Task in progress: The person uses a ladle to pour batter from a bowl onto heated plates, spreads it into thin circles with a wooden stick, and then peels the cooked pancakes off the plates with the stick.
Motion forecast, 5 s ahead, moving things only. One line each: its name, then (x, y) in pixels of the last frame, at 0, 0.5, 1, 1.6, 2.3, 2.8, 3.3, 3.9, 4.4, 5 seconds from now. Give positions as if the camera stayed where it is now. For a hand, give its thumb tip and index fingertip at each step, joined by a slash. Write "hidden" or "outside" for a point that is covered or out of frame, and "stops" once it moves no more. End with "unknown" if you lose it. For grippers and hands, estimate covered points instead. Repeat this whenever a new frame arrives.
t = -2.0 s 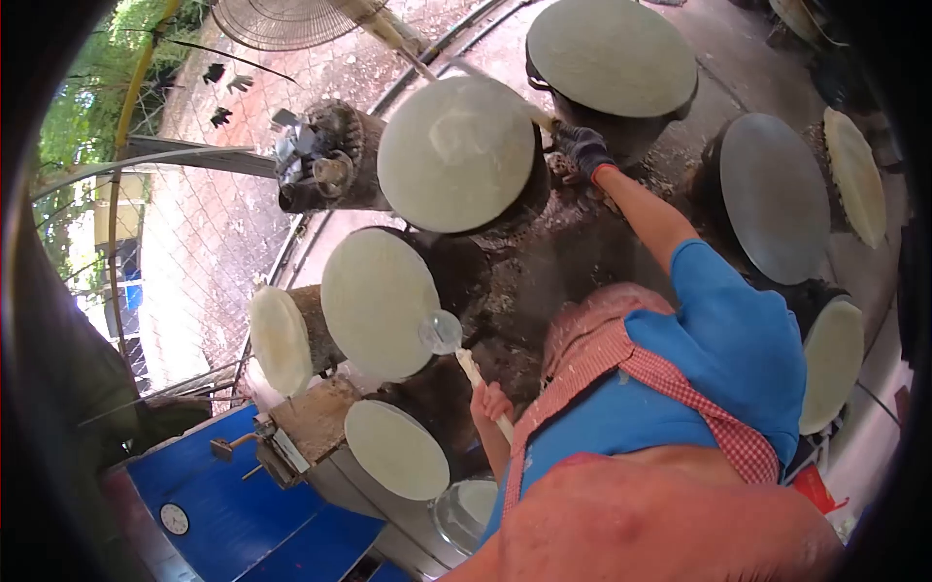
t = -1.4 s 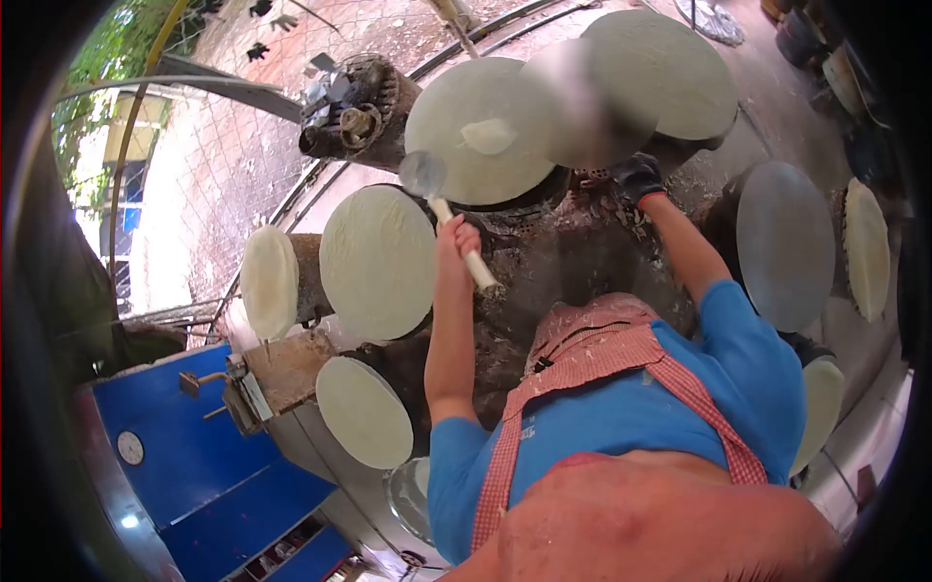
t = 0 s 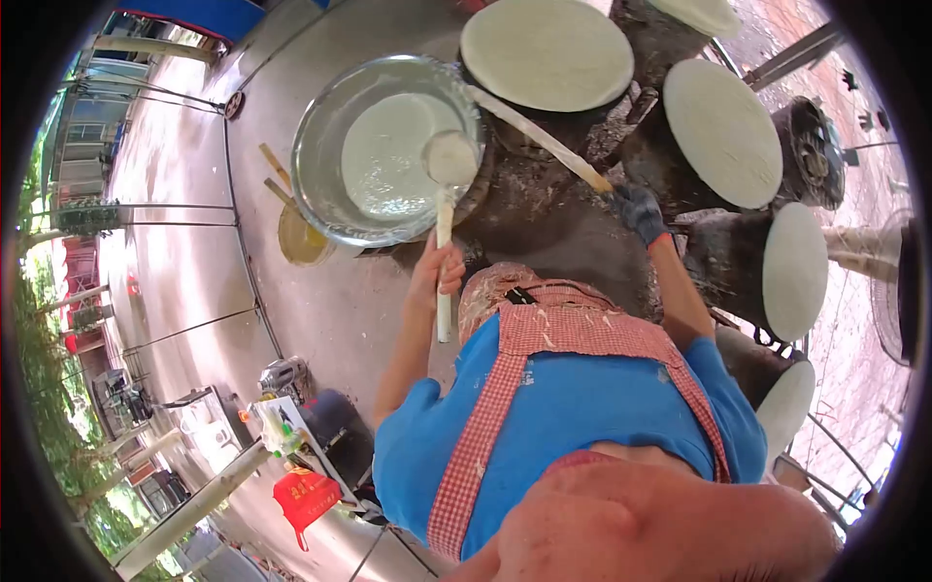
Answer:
metal ladle with pale handle: (446, 218) (380, 225) (388, 211) (225, 173) (270, 187) (504, 138) (691, 454) (688, 519) (711, 469) (713, 439)
long flat wooden stick: (542, 138) (419, 153) (417, 170) (340, 103) (397, 164) (595, 223) (608, 488) (614, 553) (647, 531) (656, 516)
left hand: (446, 241)/(446, 237) (386, 220)/(383, 221) (396, 208)/(391, 210) (228, 175)/(231, 185) (278, 207)/(277, 209) (490, 159)/(467, 171) (685, 448)/(685, 442) (682, 507)/(689, 524) (705, 471)/(714, 483) (707, 428)/(717, 440)
right hand: (607, 197)/(611, 193) (451, 156)/(461, 151) (455, 178)/(471, 174) (417, 137)/(428, 118) (472, 217)/(485, 208) (579, 332)/(588, 333) (535, 495)/(532, 497) (591, 527)/(592, 529) (625, 524)/(617, 527) (628, 510)/(624, 508)

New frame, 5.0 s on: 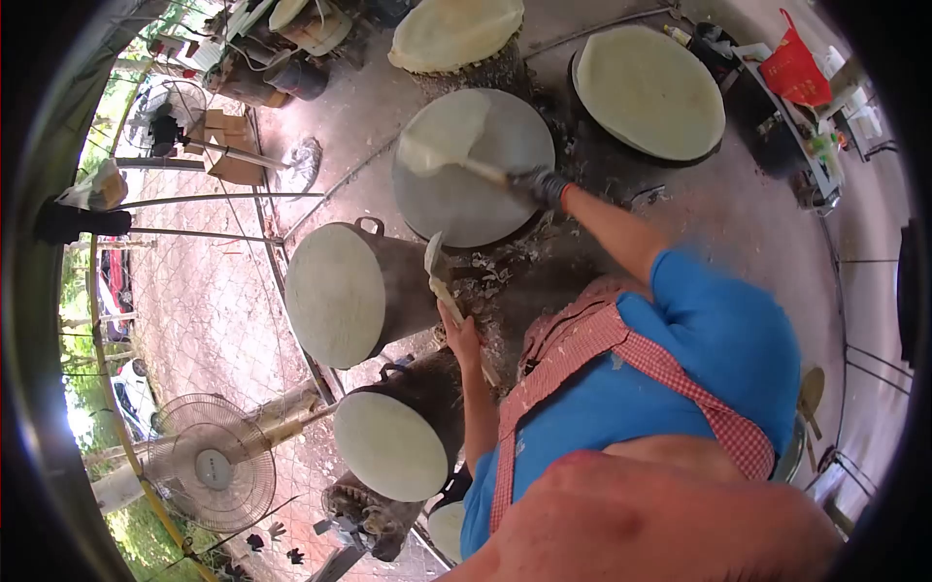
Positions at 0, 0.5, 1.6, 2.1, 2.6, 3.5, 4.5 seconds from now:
metal ladle with pale handle: (450, 303) (460, 302) (495, 357) (509, 374) (511, 395) (480, 436) (520, 341)
long flat wooden stick: (469, 164) (478, 153) (465, 191) (489, 197) (535, 177) (509, 236) (479, 96)
left hand: (469, 320)/(441, 301) (479, 314)/(449, 304) (519, 358)/(499, 359) (538, 375)/(516, 370) (534, 397)/(513, 393) (504, 457)/(516, 466) (546, 364)/(547, 381)
right hand: (522, 172)/(523, 169) (526, 142)/(523, 142) (520, 138)/(510, 144) (533, 135)/(522, 140) (591, 113)/(602, 109) (564, 248)/(560, 234) (527, 116)/(531, 111)

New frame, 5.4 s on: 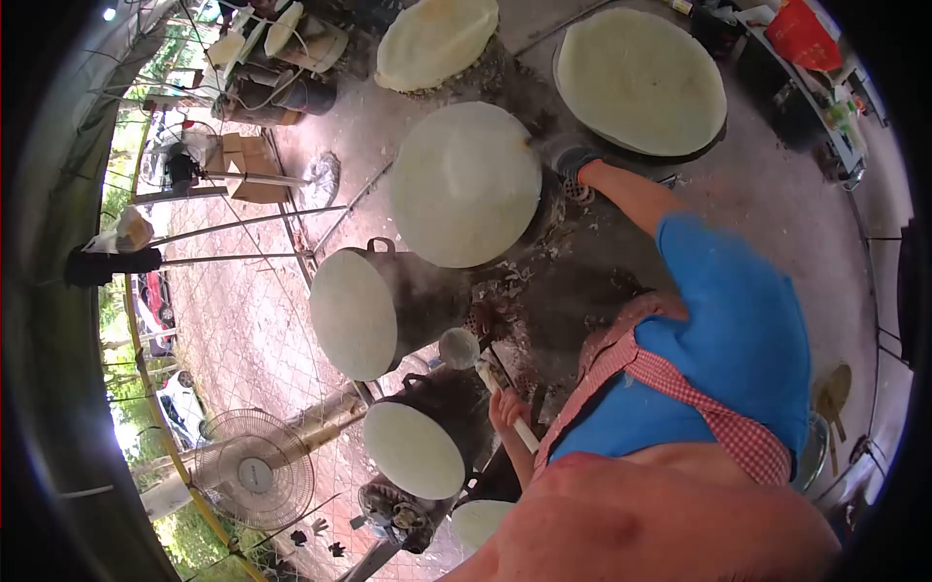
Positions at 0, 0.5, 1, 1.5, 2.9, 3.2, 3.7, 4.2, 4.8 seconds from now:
metal ladle with pale handle: (488, 381) (450, 285) (504, 330) (550, 328) (504, 326) (514, 330) (619, 438) (717, 468) (657, 539)
long flat wooden stick: (510, 134) (529, 159) (527, 247) (546, 171) outside (425, 76) (429, 376) (663, 528) (661, 530)
thin round pancake: (641, 81) (641, 81) (641, 81) (641, 81) (417, 31) (429, 46) (429, 46) hidden hidden
left hand: (493, 392)/(497, 407) (463, 284)/(463, 296) (509, 330)/(515, 346) (557, 356)/(556, 367) (522, 339)/(533, 355) (534, 347)/(545, 349) (619, 437)/(622, 437) (722, 457)/(734, 451) (653, 537)/(640, 535)
right hand: (539, 149)/(539, 138) (584, 191)/(577, 176) (618, 278)/(613, 261) (637, 202)/(632, 176) outside (486, 21)/(499, 21) (450, 330)/(443, 325) (616, 532)/(617, 537) (614, 546)/(617, 550)

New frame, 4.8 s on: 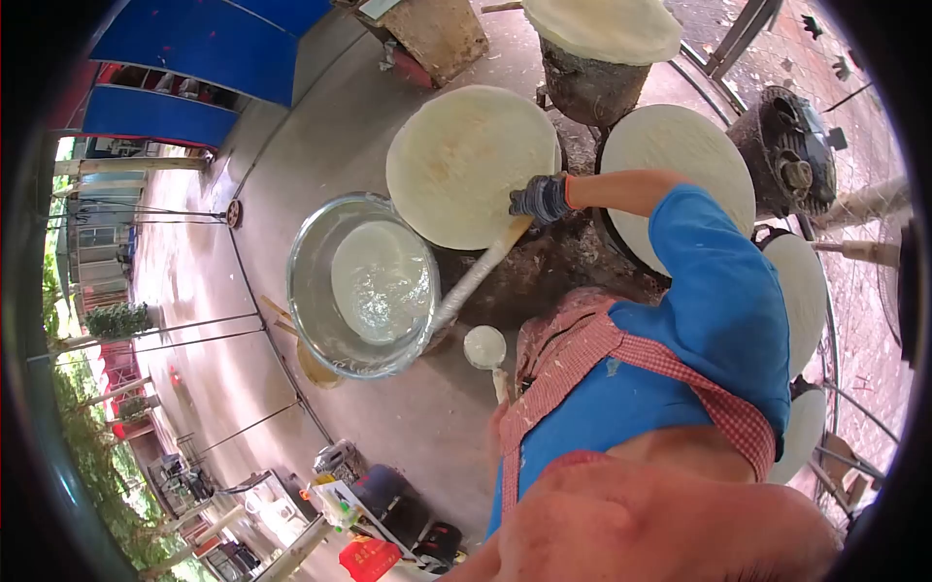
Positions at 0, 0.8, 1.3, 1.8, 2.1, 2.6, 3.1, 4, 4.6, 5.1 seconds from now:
metal ladle with pale handle: (498, 378) (494, 326) (465, 329) (361, 347) (364, 336) (327, 316) (168, 434) (399, 316) (424, 151) (392, 201)
long flat wooden stick: (475, 276) outside outside (369, 262) (351, 291) (355, 301) (185, 315) (522, 305) (530, 166) (465, 141)
thin round pancake: (472, 164) outside (599, 20) stops
left hand: (507, 390)/(528, 389) (497, 338)/(509, 342) (469, 341)/(474, 339) (367, 348)/(368, 350) (368, 336)/(367, 335) (332, 318)/(334, 323) (180, 431)/(176, 426) (387, 315)/(387, 326) (432, 180)/(418, 153) (400, 227)/(383, 199)
right hand: (530, 221)/(520, 208) (651, 7)/(651, 13) (624, 48)/(632, 51) (391, 241)/(393, 231) (375, 295)/(379, 281) (385, 310)/(394, 297) (250, 324)/(244, 300) (584, 354)/(593, 341) (576, 223)/(575, 206) (500, 181)/(506, 175)

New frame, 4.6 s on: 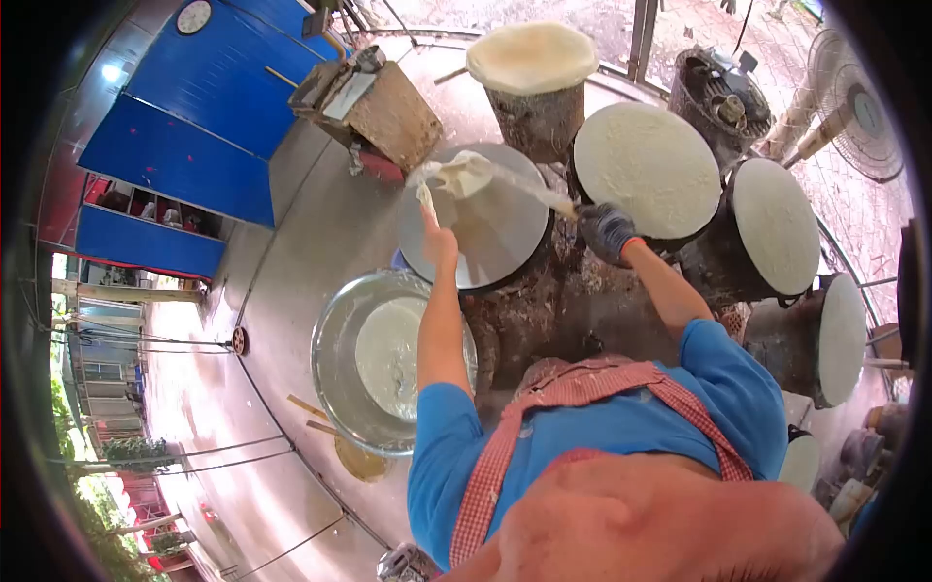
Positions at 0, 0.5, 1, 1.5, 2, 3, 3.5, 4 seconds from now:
metal ladle with pale handle: (427, 201) (410, 250) (416, 318) (427, 333) (439, 353) (455, 403) (460, 420) (445, 438)
long flat wooden stick: (521, 183) (459, 185) (505, 175) (455, 202) (479, 190) hidden hidden (495, 297)
left hand: (440, 226)/(422, 204) (424, 272)/(401, 251) (434, 351)/(412, 329) (449, 350)/(420, 343) (468, 366)/(451, 362) (481, 407)/(474, 408) (486, 429)/(481, 431) (453, 445)/(454, 457)
right hand: (576, 217)/(569, 205) (499, 210)/(502, 206) (518, 215)/(523, 214) (508, 221)/(507, 218) (523, 194)/(517, 190) unknown

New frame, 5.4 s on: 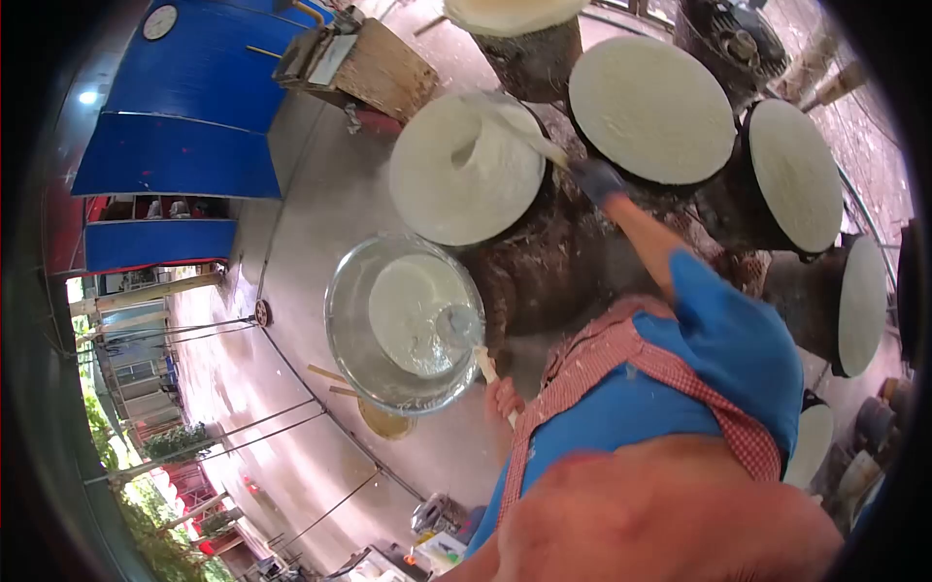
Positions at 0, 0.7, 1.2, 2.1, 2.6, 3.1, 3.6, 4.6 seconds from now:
metal ladle with pale handle: (482, 361) (460, 377) (455, 368) (462, 302) (408, 373) (411, 361) (357, 357) (339, 409)
long flat wooden stick: (521, 131) (491, 176) (488, 166) (477, 226) (429, 292) (410, 335) (399, 331) (416, 358)
left hand: (497, 382)/(496, 369) (470, 386)/(469, 387) (454, 373)/(459, 361) (462, 302)/(475, 320) (410, 373)/(416, 385) (415, 359)/(411, 362) (365, 357)/(366, 368) (344, 419)/(344, 419)
right hand: (567, 173)/(567, 167) (530, 210)/(526, 196) (536, 169)/(538, 164) (568, 246)/(556, 227) (466, 282)/(471, 266) (428, 332)/(435, 317) (434, 346)/(442, 327) (474, 384)/(481, 366)

